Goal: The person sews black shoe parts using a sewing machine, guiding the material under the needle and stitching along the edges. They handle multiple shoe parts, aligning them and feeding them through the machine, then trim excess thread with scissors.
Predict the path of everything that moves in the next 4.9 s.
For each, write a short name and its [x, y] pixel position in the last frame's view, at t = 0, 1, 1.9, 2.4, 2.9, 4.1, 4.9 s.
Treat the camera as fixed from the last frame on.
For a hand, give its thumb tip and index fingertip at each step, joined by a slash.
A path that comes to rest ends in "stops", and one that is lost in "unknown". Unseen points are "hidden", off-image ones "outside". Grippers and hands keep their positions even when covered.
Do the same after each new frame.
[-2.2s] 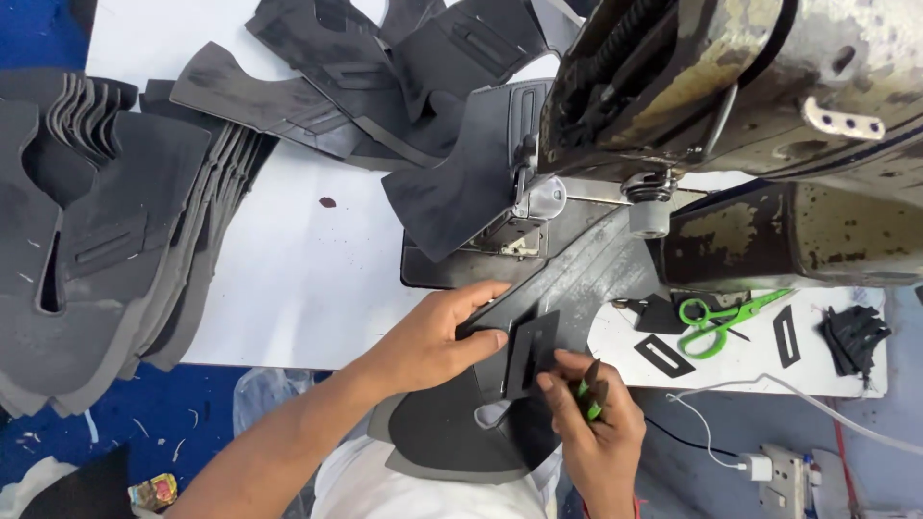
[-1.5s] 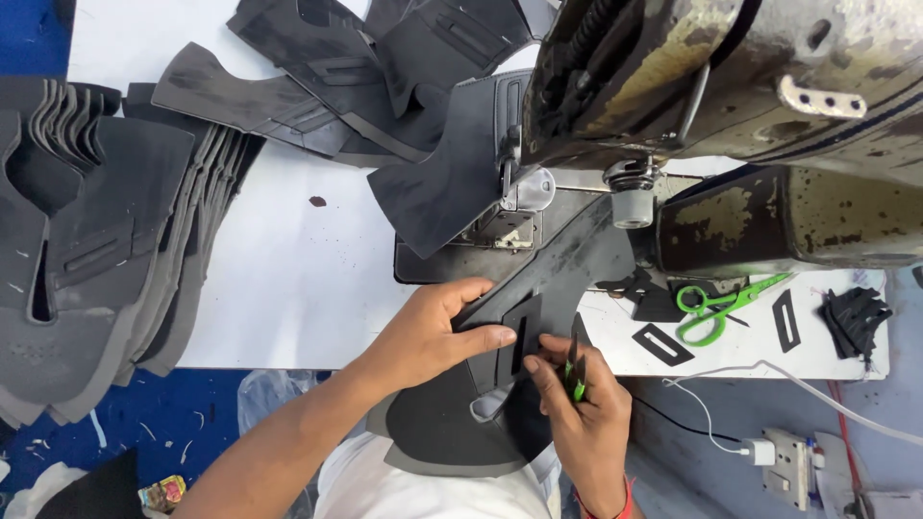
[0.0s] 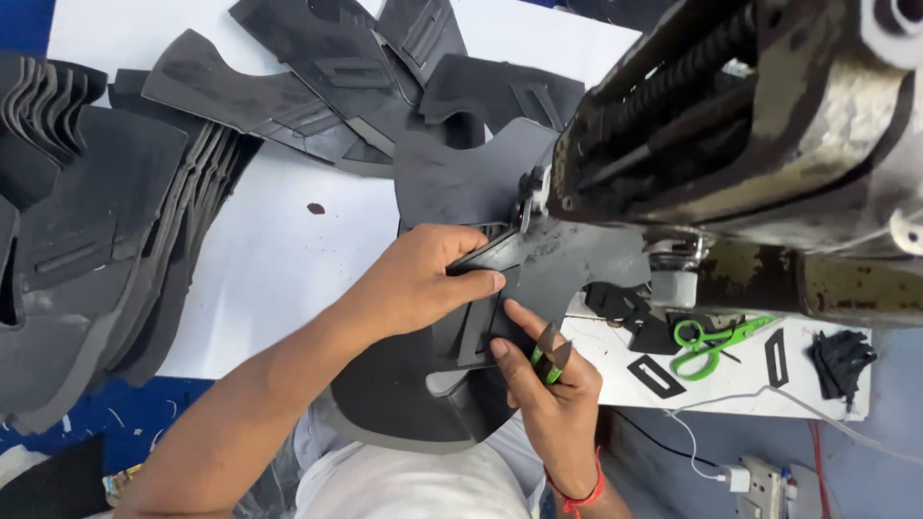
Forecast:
green-handled thread snips: [549, 355] [564, 297] [574, 271] [517, 454] [508, 398] hidden [569, 310]
black shoe upper: [483, 137] [483, 137] [483, 137] [483, 137] [483, 137] [234, 30] [380, 49]
black shoe upper: [476, 324] [477, 284] [471, 236] [510, 228] [495, 234] [494, 222] [502, 261]
small black slotted patch: [486, 320] [492, 261] [497, 174] [491, 173] [480, 175] [464, 204] [483, 250]
left hand: [496, 282]/[486, 278] [511, 247]/[485, 178] [490, 191]/[493, 140] [484, 196]/[458, 156] [418, 142]/[397, 97] [284, 166]/[210, 95] [493, 293]/[473, 205]
right hand: [498, 348]/[508, 308] [515, 286]/[539, 280] [551, 250]/[573, 251] [474, 451]/[485, 441] [481, 393]/[477, 383] [360, 234]/[360, 248] [533, 300]/[550, 261]

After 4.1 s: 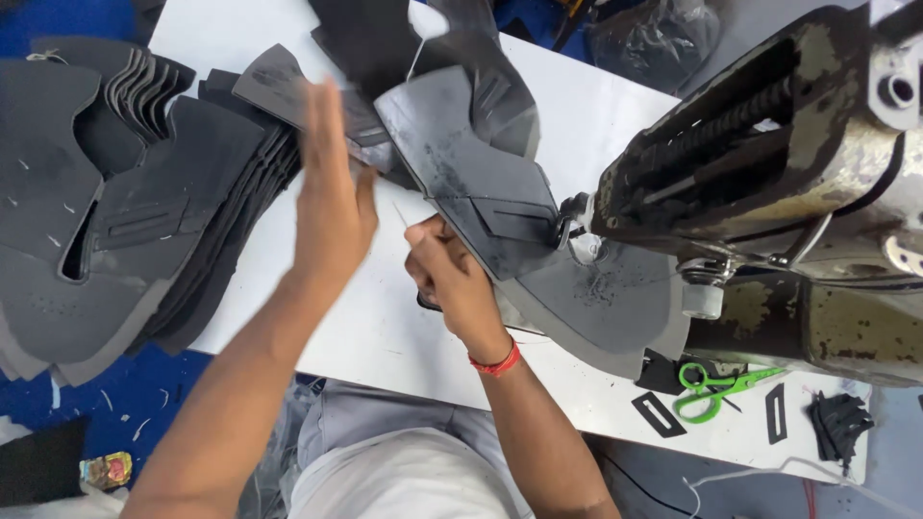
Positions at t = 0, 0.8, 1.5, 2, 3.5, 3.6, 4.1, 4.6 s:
green-handled thread snips: hidden [597, 325] [601, 298] [659, 333] [620, 275] [620, 273] [636, 284] [651, 295]
black shoe upper: [368, 50] [485, 77] stops
black shoe upper: [541, 238] [542, 276] [546, 244] [516, 218] [523, 260] [525, 252] [501, 232] [535, 224]
small black slotted patch: [516, 219] [523, 268] [539, 222] [523, 227] hidden hidden hidden hidden
left hand: [373, 165]/[336, 98] [538, 297]/[526, 220] [546, 242]/[535, 178] [527, 242]/[513, 262] [545, 235]/[540, 162] [545, 225]/[548, 154] [573, 183]/[619, 147] [563, 280]/[543, 230]
right hand: [423, 233]/[417, 246] [565, 312]/[583, 279] [572, 282]/[594, 252] [631, 301]/[655, 278] [595, 253]/[594, 245] [595, 250]/[591, 253] [651, 245]/[660, 231] [625, 278]/[646, 286]

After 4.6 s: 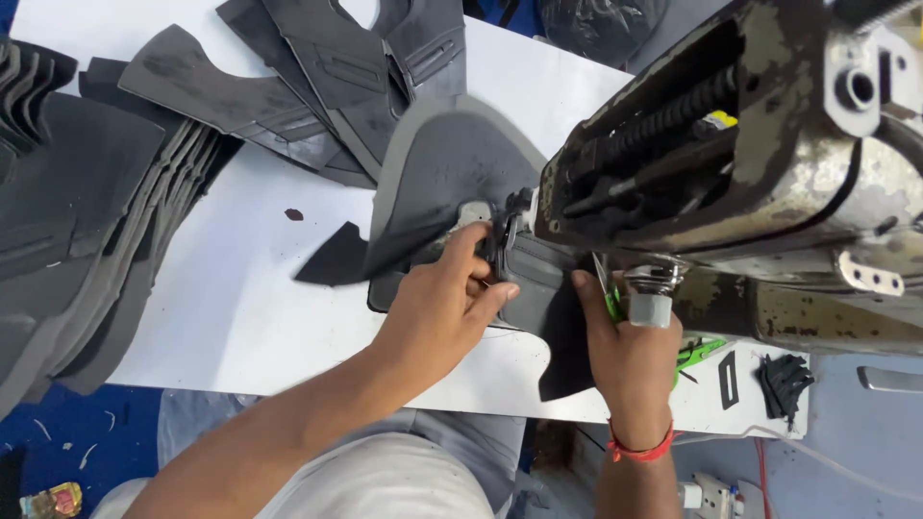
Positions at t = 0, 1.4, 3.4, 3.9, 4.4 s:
green-handled thread snips: [609, 293] [589, 293] [657, 307] [621, 321] [648, 389]
black shoe upper: [483, 223] [494, 228] [453, 171] stops
small black slotted patch: hidden hidden [600, 309] [569, 304] [581, 356]
left hand: [512, 288]/[487, 234] [482, 270]/[477, 186] unknown
right hand: [580, 277]/[603, 282] [554, 282]/[569, 254] [629, 293]/[619, 293] [582, 317]/[585, 297] [595, 380]/[600, 347]

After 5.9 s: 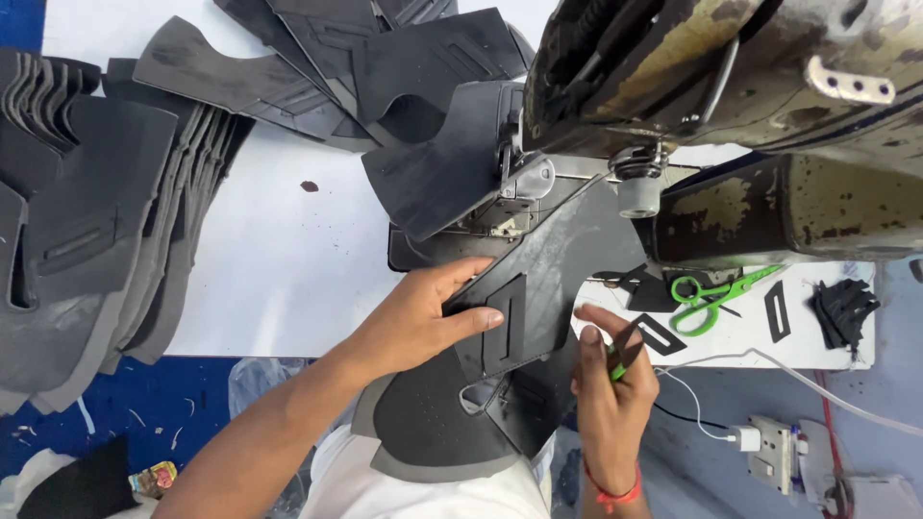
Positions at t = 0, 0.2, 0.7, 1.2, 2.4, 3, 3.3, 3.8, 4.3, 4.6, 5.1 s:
green-handled thread snips: [623, 352] [591, 352] [554, 347] [539, 300] [555, 226] [641, 302] [551, 412] [504, 367] [464, 287] [387, 196] [391, 247]
black shoe upper: [447, 115] [447, 115] [447, 115] [447, 115] [447, 115] [447, 115] [447, 115] [447, 115] [298, 42] [288, 92] [298, 88]
black shoe upper: [498, 339] [498, 340] [489, 333] [462, 279] [469, 220] [481, 175] [489, 182] [481, 179] [495, 185] [497, 184] [486, 177]
small black slotted patch: [503, 323] [504, 323] [497, 316] [473, 270] [484, 188] [469, 127] [470, 139] [459, 130] [466, 161] [463, 171] [454, 164]
left hand: [498, 320]/[504, 268] [500, 321]/[505, 268] [500, 286]/[482, 281] [485, 226]/[474, 207] [498, 188]/[484, 102] [470, 169]/[458, 118] [467, 158]/[437, 105] [397, 126]/[335, 58] [370, 130]/[313, 54] [363, 177]/[337, 140] [360, 181]/[342, 150]
right hand: [587, 338]/[583, 316] [555, 344]/[546, 319] [511, 346]/[513, 310] [488, 293]/[496, 258] [505, 219]/[535, 208] [605, 266]/[622, 258] [514, 400]/[524, 383] [468, 371]/[473, 367] [457, 297]/[461, 284] [394, 204]/[399, 229] [370, 174]/[369, 206]

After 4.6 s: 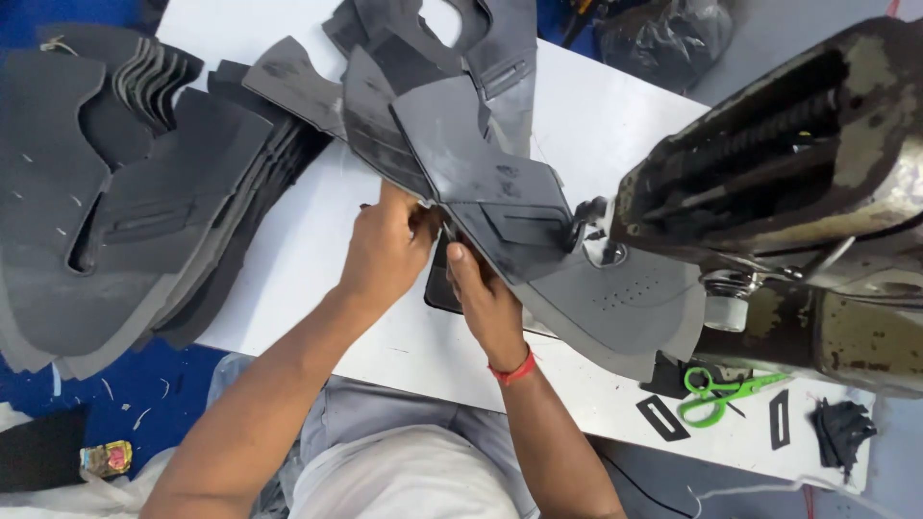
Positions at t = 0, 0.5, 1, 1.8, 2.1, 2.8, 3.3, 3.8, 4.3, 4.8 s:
green-handled thread snips: [450, 235] [447, 285] [444, 340] [598, 332] [607, 318] [650, 312] [612, 337] [619, 323] [634, 288] [650, 301]
black shoe upper: [378, 123] [387, 120] [417, 45] [425, 57] stops
black shoe upper: [555, 245] [552, 239] [557, 241] [549, 272] [556, 256] [547, 213] [547, 284] [530, 293] [536, 260] [515, 231]
small black slotted patch: [526, 226] [524, 221] [524, 222] [535, 262] [549, 239] [545, 222] hidden hidden hidden hidden
left hand: [432, 214]/[418, 177] [428, 217]/[419, 186] [390, 99]/[327, 32] [549, 288]/[539, 217] [562, 272]/[549, 193] [543, 213]/[512, 222] [560, 346]/[573, 305] [542, 283]/[541, 205] [558, 239]/[560, 168] [576, 196]/[624, 158]
right hand: [456, 245]/[453, 267] [445, 216]/[434, 243] [409, 351]/[426, 301] [562, 321]/[587, 284] [574, 305]/[601, 269] [623, 280]/[638, 265] [565, 330]/[589, 283] [579, 308]/[599, 275] [605, 264]/[613, 247] [659, 248]/[675, 234]

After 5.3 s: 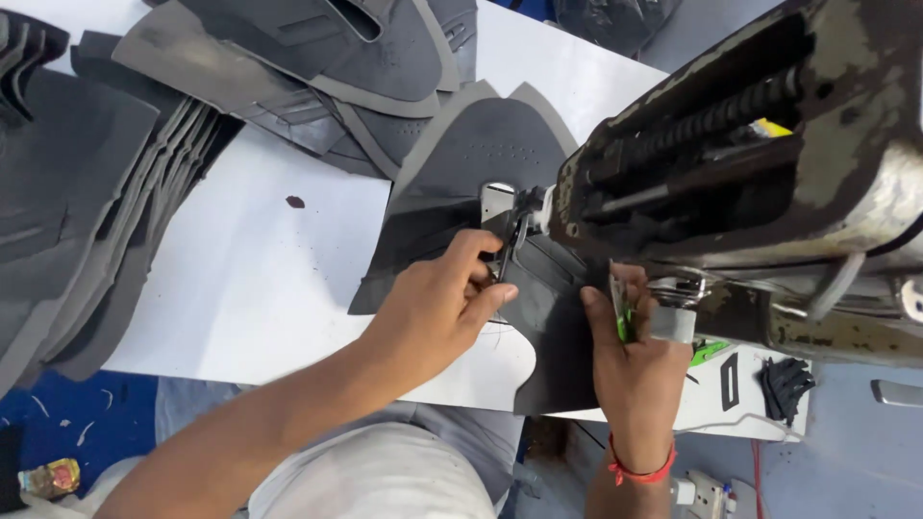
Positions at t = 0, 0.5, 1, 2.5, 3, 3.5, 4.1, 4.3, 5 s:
green-handled thread snips: [622, 308] [545, 350] [602, 309] [584, 311] [642, 331] [638, 350] [608, 446] [578, 435] [607, 422]
black shoe upper: [498, 231] [504, 243] [502, 237] [490, 139] stops
black shoe upper: [36, 231] [36, 231] [36, 231] [36, 231] outside [142, 297] [497, 426] [498, 425] [505, 421]
small black slotted patch: hidden [478, 163] [475, 162] [508, 48] stops
small black slotted patch: hidden hidden hidden hidden [607, 300] [588, 329] [540, 406] [510, 396] [507, 389]
left hand: [508, 286]/[488, 244] [489, 261]/[492, 229] [480, 282]/[481, 191] [91, 154]/[68, 130] outside unknown
right hand: [591, 294]/[618, 282] [503, 341]/[519, 331] [567, 298]/[577, 274] [588, 323]/[594, 306] [626, 303]/[619, 301] [598, 336]/[596, 331] [556, 433]/[569, 409] [528, 421]/[541, 400] [582, 395]/[582, 373]

